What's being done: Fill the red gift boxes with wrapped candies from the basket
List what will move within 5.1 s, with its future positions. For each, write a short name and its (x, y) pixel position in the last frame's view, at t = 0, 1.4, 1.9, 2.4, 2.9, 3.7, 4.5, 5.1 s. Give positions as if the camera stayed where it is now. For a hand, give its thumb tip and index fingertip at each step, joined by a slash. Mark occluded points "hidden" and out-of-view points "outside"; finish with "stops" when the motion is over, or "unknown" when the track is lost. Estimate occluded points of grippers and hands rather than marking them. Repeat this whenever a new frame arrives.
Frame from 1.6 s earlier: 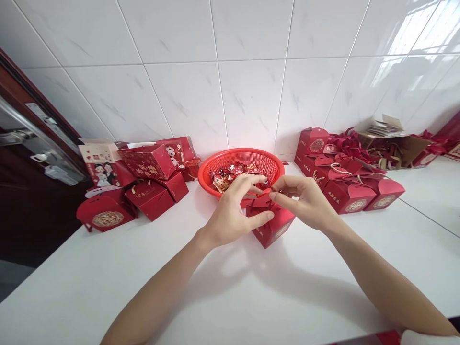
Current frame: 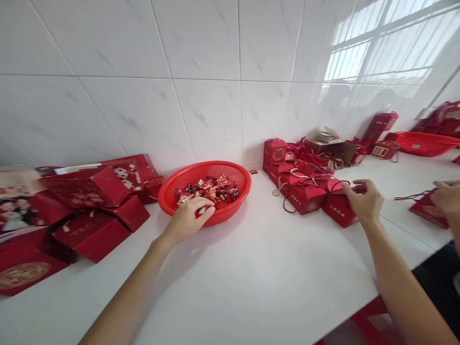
red gift box with heart-shaped flaps: (344, 204) hidden (332, 204) stops
red gift box with rounded flaps and cord handles: (27, 263) hidden (238, 248) (245, 243) (255, 247) (242, 252) (226, 256) (224, 250)
right hand: (347, 180)/(354, 184) (263, 241)/(259, 239) (266, 224)/(261, 216) (243, 240)/(240, 247) (247, 225)/(262, 238) (259, 251)/(245, 222) (245, 262)/(235, 223) (249, 231)/(242, 217)

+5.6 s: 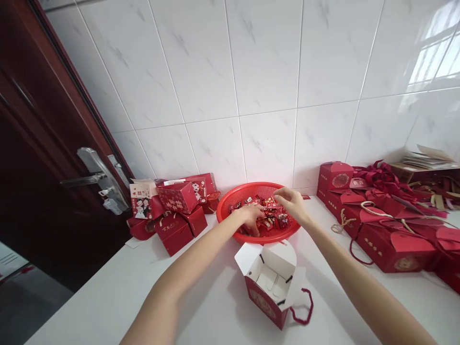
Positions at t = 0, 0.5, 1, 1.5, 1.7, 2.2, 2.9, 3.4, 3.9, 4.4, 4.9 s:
handful of red and yellow wrapped candies: hidden hidden hidden (275, 192) (277, 195) (278, 191) (282, 190) (282, 191) (282, 195) (277, 203) (293, 203)
small red wrapped candies: hidden hidden hidden hidden hidden hidden hidden hidden (262, 196) (258, 215) (273, 273)
left hand: (256, 235)/(264, 222) (257, 207)/(246, 208) (267, 196)/(261, 202) (263, 222)/(267, 217) (262, 223)/(265, 218) (264, 191)/(260, 193) (261, 216)/(263, 214) (263, 226)/(266, 220) (265, 189)/(263, 196) (264, 213)/(264, 211) (275, 253)/(279, 251)
right hand: (274, 195)/(274, 196) (267, 205)/(270, 205) (267, 205)/(273, 201) (275, 194)/(281, 194) (277, 190)/(282, 195) (276, 196)/(280, 188) (279, 193)/(283, 189) (278, 195)/(280, 192) (276, 198)/(275, 191) (271, 209)/(269, 199) (285, 204)/(285, 193)

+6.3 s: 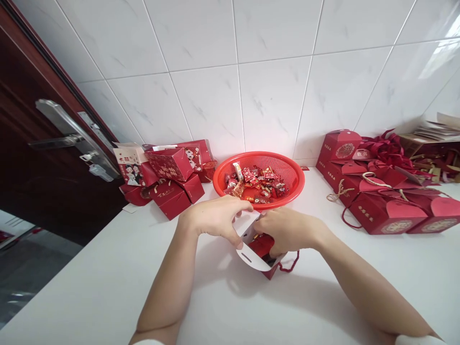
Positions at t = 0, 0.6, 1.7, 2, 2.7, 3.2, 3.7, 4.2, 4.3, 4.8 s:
red gift box with rounded flaps and cord handles: (263, 247) (263, 248) (289, 261) (292, 258) (283, 257) (284, 261) (301, 254) (296, 251) (296, 248) (321, 198)
left hand: (241, 247)/(251, 214) (239, 246)/(248, 217) (275, 305)/(297, 263) (290, 273)/(297, 268) (278, 251)/(283, 240) (280, 255)/(281, 238) (298, 246)/(299, 219) (321, 222)/(313, 183) (322, 226)/(316, 182) (277, 183)/(276, 178)
right hand: (270, 248)/(263, 244) (267, 226)/(266, 230) (282, 234)/(282, 214) (298, 226)/(291, 222) (308, 216)/(308, 228) (315, 238)/(312, 233) (340, 228)/(318, 210) (311, 218)/(312, 202) (297, 225)/(303, 205) (336, 153)/(346, 150)

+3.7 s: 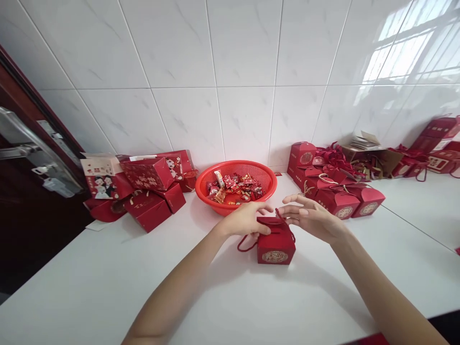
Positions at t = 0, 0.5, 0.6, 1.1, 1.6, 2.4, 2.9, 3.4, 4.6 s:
red gift box with rounded flaps and cord handles: (275, 241) (270, 235) (269, 232) (287, 195) (313, 160) (308, 161) (303, 159) (311, 161) (311, 161)
tall red floral box with gold characters: (148, 173) (148, 173) (148, 173) (148, 173) (148, 173) (148, 173) (148, 173) (148, 173) (195, 161)
left hand: (273, 236)/(274, 215) (281, 205)/(279, 182) (281, 206)/(280, 180) (253, 185)/(252, 182) (251, 198)/(252, 198) (250, 199)/(253, 199) (251, 199)/(254, 199) (250, 200)/(252, 199) (165, 166)/(170, 173)
right hand: (298, 213)/(285, 203) (278, 208)/(280, 197) (269, 214)/(273, 200) (294, 159)/(300, 157) (322, 132)/(322, 130) (313, 142)/(312, 140) (307, 146)/(307, 143) unknown

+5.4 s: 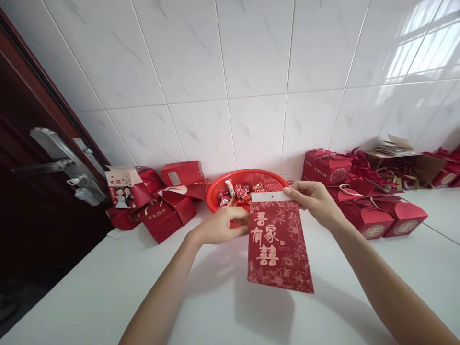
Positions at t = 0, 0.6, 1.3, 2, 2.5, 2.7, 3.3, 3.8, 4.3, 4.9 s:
tall red floral box with gold characters: (278, 243) (265, 258) stops
left hand: (254, 228)/(256, 229) (253, 232)/(255, 236) (244, 215)/(248, 214) (239, 218)/(246, 205) (252, 195)/(250, 182) (250, 188)/(247, 176) (243, 189)/(239, 170) (249, 194)/(241, 168) (238, 195)/(243, 182) (256, 221)/(270, 209)
right hand: (284, 188)/(297, 203) (269, 226)/(288, 232) (281, 211)/(285, 224) (291, 202)/(288, 211) (259, 194)/(264, 191) (246, 199)/(250, 186) (251, 188)/(255, 188) (251, 188)/(255, 188) (263, 179)/(265, 181) (265, 176)/(269, 178)

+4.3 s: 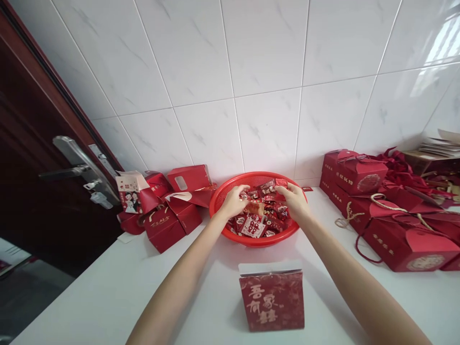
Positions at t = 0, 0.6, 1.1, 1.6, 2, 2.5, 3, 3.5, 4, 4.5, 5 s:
left hand: (246, 202)/(252, 189) (266, 234)/(282, 219) (259, 206)/(264, 202) unknown
right hand: (273, 187)/(276, 189) (277, 183)/(281, 185) (282, 183)/(286, 185) (282, 187)/(288, 188) (284, 183)/(290, 183) (282, 185)/(288, 182) (280, 185)/(288, 183) (286, 182)/(295, 184) stops

